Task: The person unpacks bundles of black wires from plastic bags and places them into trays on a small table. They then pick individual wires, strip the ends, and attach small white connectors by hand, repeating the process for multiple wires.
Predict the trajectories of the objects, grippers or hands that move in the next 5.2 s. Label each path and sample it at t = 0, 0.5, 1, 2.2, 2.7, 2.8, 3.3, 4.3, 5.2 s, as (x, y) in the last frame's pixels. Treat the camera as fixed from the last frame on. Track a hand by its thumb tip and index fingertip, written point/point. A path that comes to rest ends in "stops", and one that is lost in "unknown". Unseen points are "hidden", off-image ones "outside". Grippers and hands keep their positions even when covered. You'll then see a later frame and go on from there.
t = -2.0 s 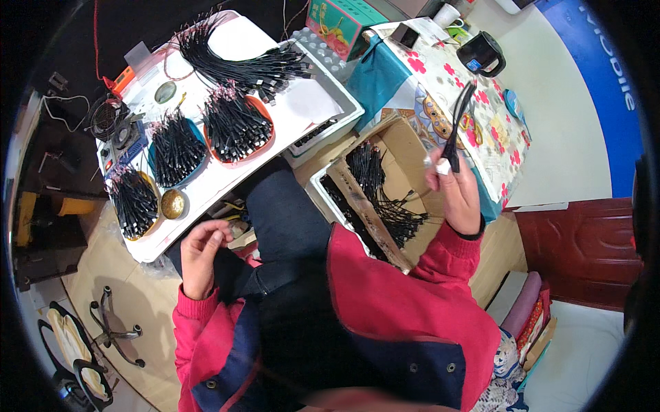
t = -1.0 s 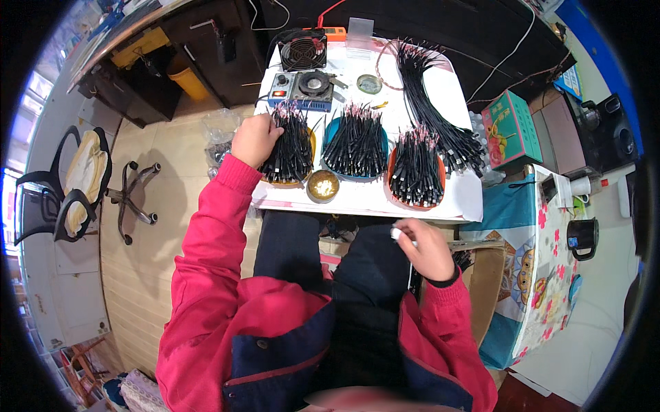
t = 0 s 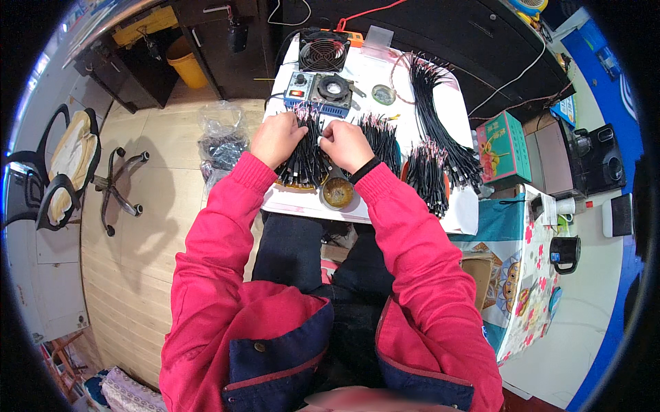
short black wire with connector: hidden (283, 135) (249, 150) (345, 241) (332, 239) (328, 230) (312, 218) (327, 226) (367, 262)
short black wire with connector: hidden hidden hidden hidden hidden hidden (355, 146) (401, 165) (373, 260)
left hand: (303, 129)/(289, 132) (288, 124)/(283, 127) (255, 134)/(255, 130) (360, 224)/(361, 219) (341, 222)/(347, 220) (334, 213)/(340, 210) (318, 204)/(325, 203) (334, 204)/(339, 202) (376, 248)/(381, 243)
right hand: (323, 143)/(326, 139) (327, 145)/(327, 137) (336, 129)/(334, 128) (375, 220)/(375, 208) (374, 198)/(370, 195) (390, 170)/(390, 169) (354, 139)/(347, 137) (393, 151)/(393, 154) (393, 247)/(391, 238)

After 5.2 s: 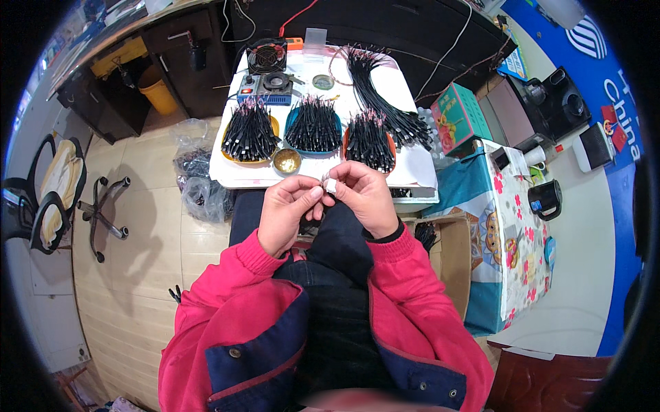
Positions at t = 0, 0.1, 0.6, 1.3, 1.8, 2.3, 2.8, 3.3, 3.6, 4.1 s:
short black wire with connector: (312, 204) (312, 204) (313, 211) (319, 207) (314, 196) (315, 203) (324, 207) (323, 212) (319, 216) (321, 200)
short black wire with connector: (318, 202) (316, 203) (315, 211) (320, 207) (315, 196) (316, 203) (325, 207) (324, 212) (320, 216) (322, 200)
short black wire with connector: hidden hidden hidden (376, 144) (369, 169) (348, 197) (336, 202) (326, 212) (321, 216) (323, 200)
left hand: (318, 189)/(323, 186) (318, 189)/(324, 186) (319, 197)/(326, 195) (328, 195)/(335, 197) (318, 172)/(326, 170) (324, 181)/(333, 178) (332, 188)/(337, 184) (331, 196)/(340, 194) (330, 201)/(340, 200) (327, 191)/(337, 192)
right hand: (332, 184)/(330, 178) (329, 187)/(330, 180) (336, 190)/(332, 183) (379, 133)/(385, 138) (371, 156)/(373, 154) (347, 189)/(352, 179) (348, 185)/(349, 179) (348, 186)/(344, 181) (345, 187)/(338, 182) (387, 125)/(386, 121)

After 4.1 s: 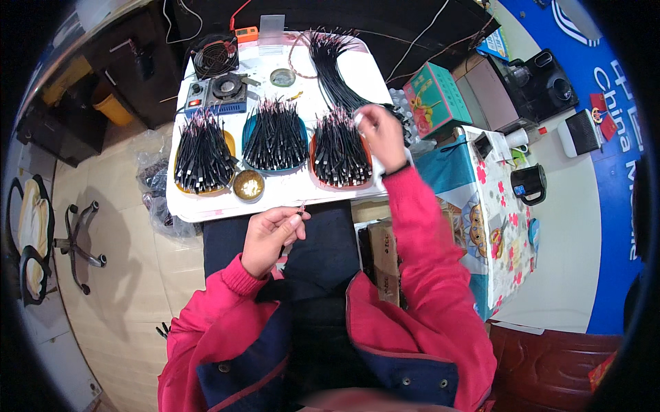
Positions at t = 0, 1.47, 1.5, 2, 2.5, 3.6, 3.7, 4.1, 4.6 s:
short black wire with connector: (292, 229) (280, 260) (280, 261) (291, 256) (295, 255) (301, 266) stops
short black wire with connector: (293, 229) (281, 260) (281, 261) (292, 255) (296, 254) (302, 265) stops
short black wire with connector: (294, 229) (282, 260) (282, 261) (293, 255) (298, 254) (303, 265) stops
long black cable: hidden (301, 214) (302, 216) (290, 260) (295, 260) (299, 270) stops
left hand: (298, 218)/(308, 217) (281, 240)/(290, 234) (284, 243)/(293, 237) (292, 232)/(305, 233) (301, 241)/(309, 233) (306, 257)/(317, 254) (307, 258)/(317, 256) stops
right hand: (360, 125)/(359, 120) (336, 187)/(331, 180) (337, 187)/(333, 181) (316, 217)/(324, 196) (325, 228)/(322, 222) (324, 240)/(315, 231) (323, 242)/(311, 234) (318, 243)/(305, 234) (313, 244)/(309, 227)

